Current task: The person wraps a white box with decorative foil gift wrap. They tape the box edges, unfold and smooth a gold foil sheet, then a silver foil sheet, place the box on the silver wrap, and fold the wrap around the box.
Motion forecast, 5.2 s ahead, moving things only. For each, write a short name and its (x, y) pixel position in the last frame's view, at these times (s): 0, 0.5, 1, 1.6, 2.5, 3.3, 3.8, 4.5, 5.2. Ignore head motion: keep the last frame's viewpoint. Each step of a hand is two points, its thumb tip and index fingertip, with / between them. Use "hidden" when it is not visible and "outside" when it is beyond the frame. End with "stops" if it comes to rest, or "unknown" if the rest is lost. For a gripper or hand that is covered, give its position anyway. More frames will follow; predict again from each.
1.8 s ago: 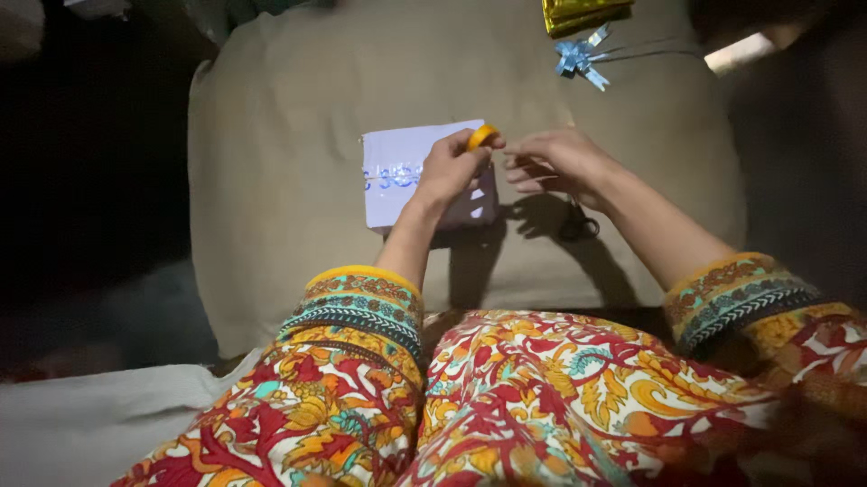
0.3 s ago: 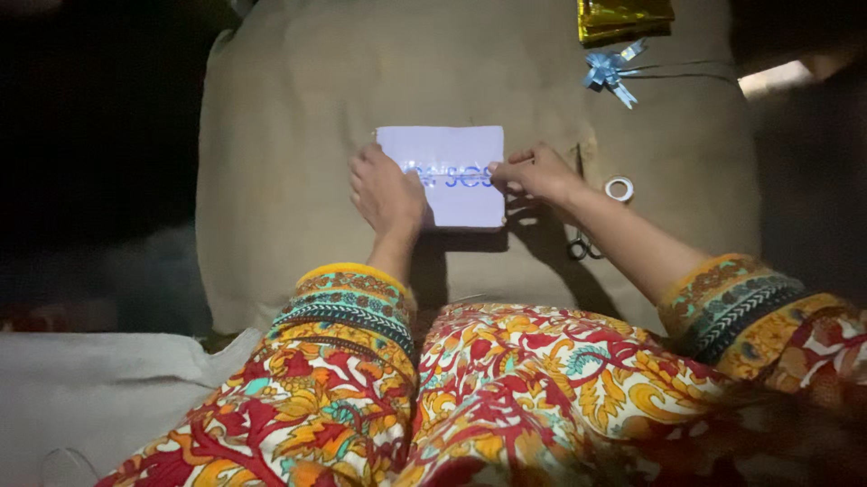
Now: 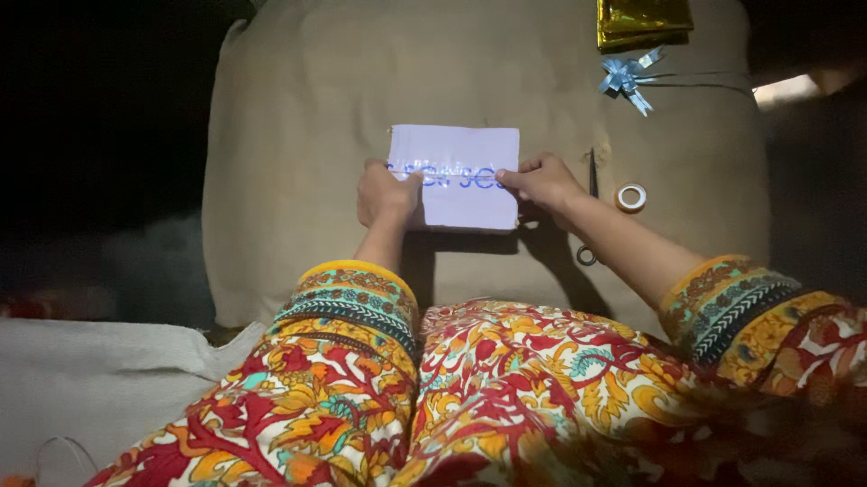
white box with blue lettering: (454, 177) (460, 183) (472, 178) (415, 132) (353, 44) (345, 69) (359, 97) (382, 72) (359, 66)
left hand: (421, 177)/(382, 169) (430, 185)/(380, 170) (431, 173)/(404, 172) (365, 144)/(342, 132) (307, 79)/(284, 47) (287, 31)/(282, 48) (294, 67)/(291, 90) (335, 19)/(332, 31) (299, 55)/(309, 75)
right hand: (499, 176)/(516, 178) (500, 181)/(526, 175) (522, 178)/(525, 197) (453, 172)/(465, 152) (405, 79)/(415, 51) (389, 47)/outside (407, 72)/(410, 91) (454, 90)/(433, 105) (421, 82)/(436, 80)

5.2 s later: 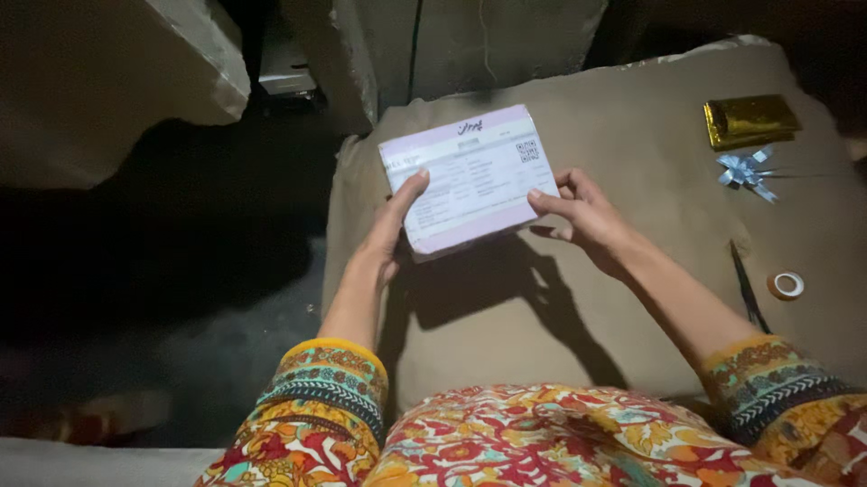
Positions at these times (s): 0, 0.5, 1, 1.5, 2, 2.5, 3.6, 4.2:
white box with blue lettering: (470, 181) (493, 195) (487, 199) (459, 198) (463, 163) (448, 205) (502, 158) (502, 158)
black scissors: (749, 295) (749, 295) (749, 295) (749, 295) (749, 295) (749, 295) (757, 362) (866, 331)
left hand: (426, 181)/(421, 188) (476, 237)/(421, 150) (446, 256)/(407, 168) (419, 170)/(385, 170) (405, 173)/(397, 168) (420, 194)/(378, 183) (571, 335)/(561, 307) (622, 296)/(609, 263)
right hand: (533, 198)/(543, 192) (575, 179)/(533, 219) (545, 204)/(534, 215) (517, 223)/(526, 200) (522, 195)/(531, 164) (539, 244)/(535, 230) (697, 343)/(718, 329) (732, 313)/(737, 315)

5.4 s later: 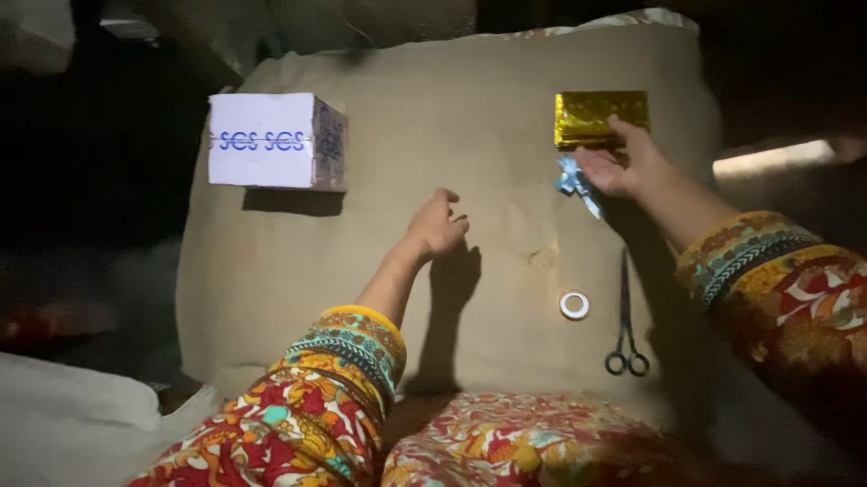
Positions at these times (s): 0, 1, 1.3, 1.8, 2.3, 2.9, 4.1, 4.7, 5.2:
gold foil sheet: (600, 119) (537, 140) (500, 190) (476, 218) (486, 223) (473, 218) (497, 231) (490, 226) (461, 148)
left hand: (463, 224)/(450, 197) (472, 214)/(446, 190) (454, 204)/(447, 198) (444, 218)/(451, 212) (459, 223)/(461, 218) (492, 224)/(479, 232) (472, 221)/(469, 219) (445, 230)/(429, 224) (456, 213)/(447, 175)
right hand: (614, 116)/(591, 144) (543, 157)/(548, 172) (511, 206)/(510, 213) (504, 219)/(500, 230) (507, 230)/(504, 231) (498, 246)/(498, 239) (542, 235)/(543, 229) (575, 234)/(573, 230) (461, 207)/(461, 170)

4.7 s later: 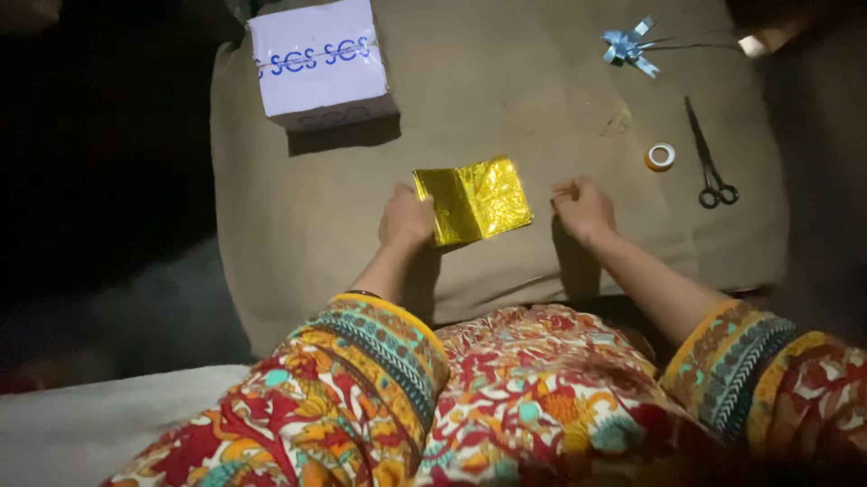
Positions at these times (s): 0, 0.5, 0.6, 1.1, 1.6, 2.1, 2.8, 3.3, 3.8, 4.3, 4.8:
gold foil sheet: (473, 202) (447, 163) (448, 165) (451, 162) (470, 176) (486, 167) (501, 172) (480, 179) (468, 173) (464, 156) (457, 155)
left hand: (428, 199)/(411, 192) (438, 184)/(426, 143) (441, 185)/(426, 143) (448, 191)/(427, 149) (456, 231)/(435, 181) (471, 211)/(460, 191) (466, 174)/(465, 184) (413, 207)/(403, 208) (415, 200)/(395, 171) (433, 185)/(413, 146) (434, 180)/(407, 137)
right hand: (560, 194)/(558, 189) (442, 178)/(439, 138) (443, 181)/(439, 139) (462, 176)/(486, 127) (536, 192)/(555, 167) (544, 202)/(555, 189) (515, 209)/(520, 215) (556, 203)/(565, 193) (533, 179)/(541, 158) (438, 176)/(436, 135) (473, 157)/(488, 106)

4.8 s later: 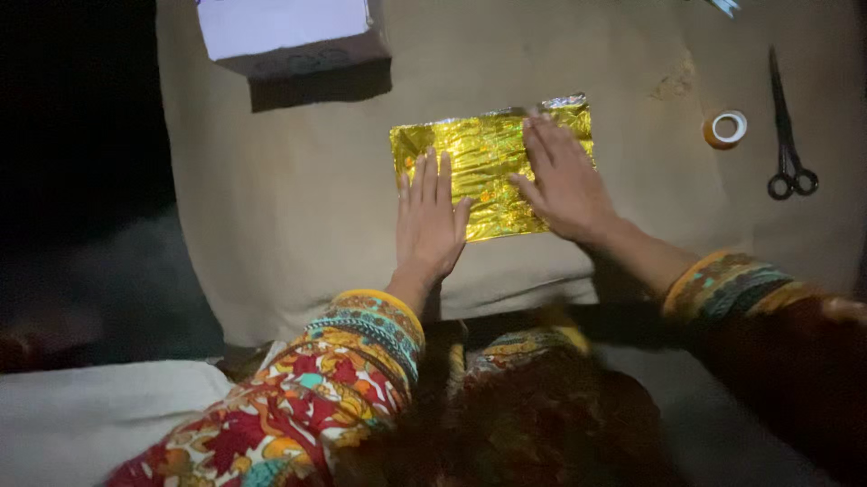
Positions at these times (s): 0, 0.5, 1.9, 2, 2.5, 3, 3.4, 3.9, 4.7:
gold foil sheet: (493, 170) (492, 172) (520, 188) (524, 187) (529, 198) (544, 192) (527, 191) (524, 180) (531, 184)
left hand: (468, 196)/(441, 150) (472, 191)/(443, 151) (420, 173)/(401, 165) (424, 175)/(413, 171) (448, 173)/(442, 178) (456, 156)/(464, 178) (477, 188)/(468, 188) (479, 178)/(471, 175) (462, 178)/(452, 149)
right hand: (511, 174)/(529, 119) (536, 158)/(549, 113) (554, 230)/(566, 191) (558, 231)/(572, 193) (579, 220)/(601, 187) (598, 190)/(631, 150) (641, 160)/(643, 160) (612, 178)/(612, 175) (629, 181)/(606, 171)

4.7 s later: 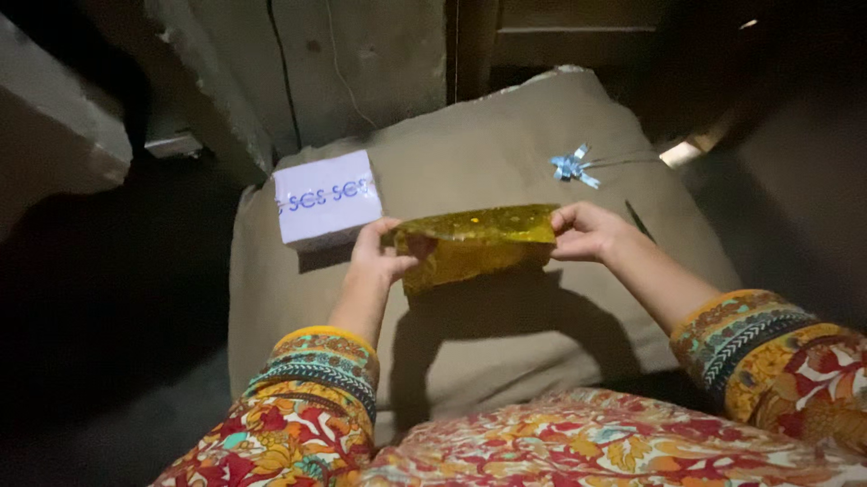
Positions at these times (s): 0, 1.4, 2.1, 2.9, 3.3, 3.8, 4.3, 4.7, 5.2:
gold foil sheet: (474, 243) (468, 194) (459, 195) (449, 200) (445, 207) (435, 199) (452, 188) stops
left hand: (412, 248)/(400, 226) (421, 264)/(415, 259) (438, 248)/(401, 235) (438, 248)/(416, 223) (429, 245)/(408, 217) (424, 244)/(399, 217) (421, 164)/(410, 138) (430, 169)/(401, 134) (428, 173)/(395, 139)
right hand: (555, 225)/(535, 221) (559, 227)/(558, 225) (539, 229)/(551, 195) (483, 232)/(476, 200) (433, 243)/(423, 207) (474, 207)/(486, 170) (434, 168)/(423, 138) (441, 167)/(445, 121) (472, 141)/(489, 101)

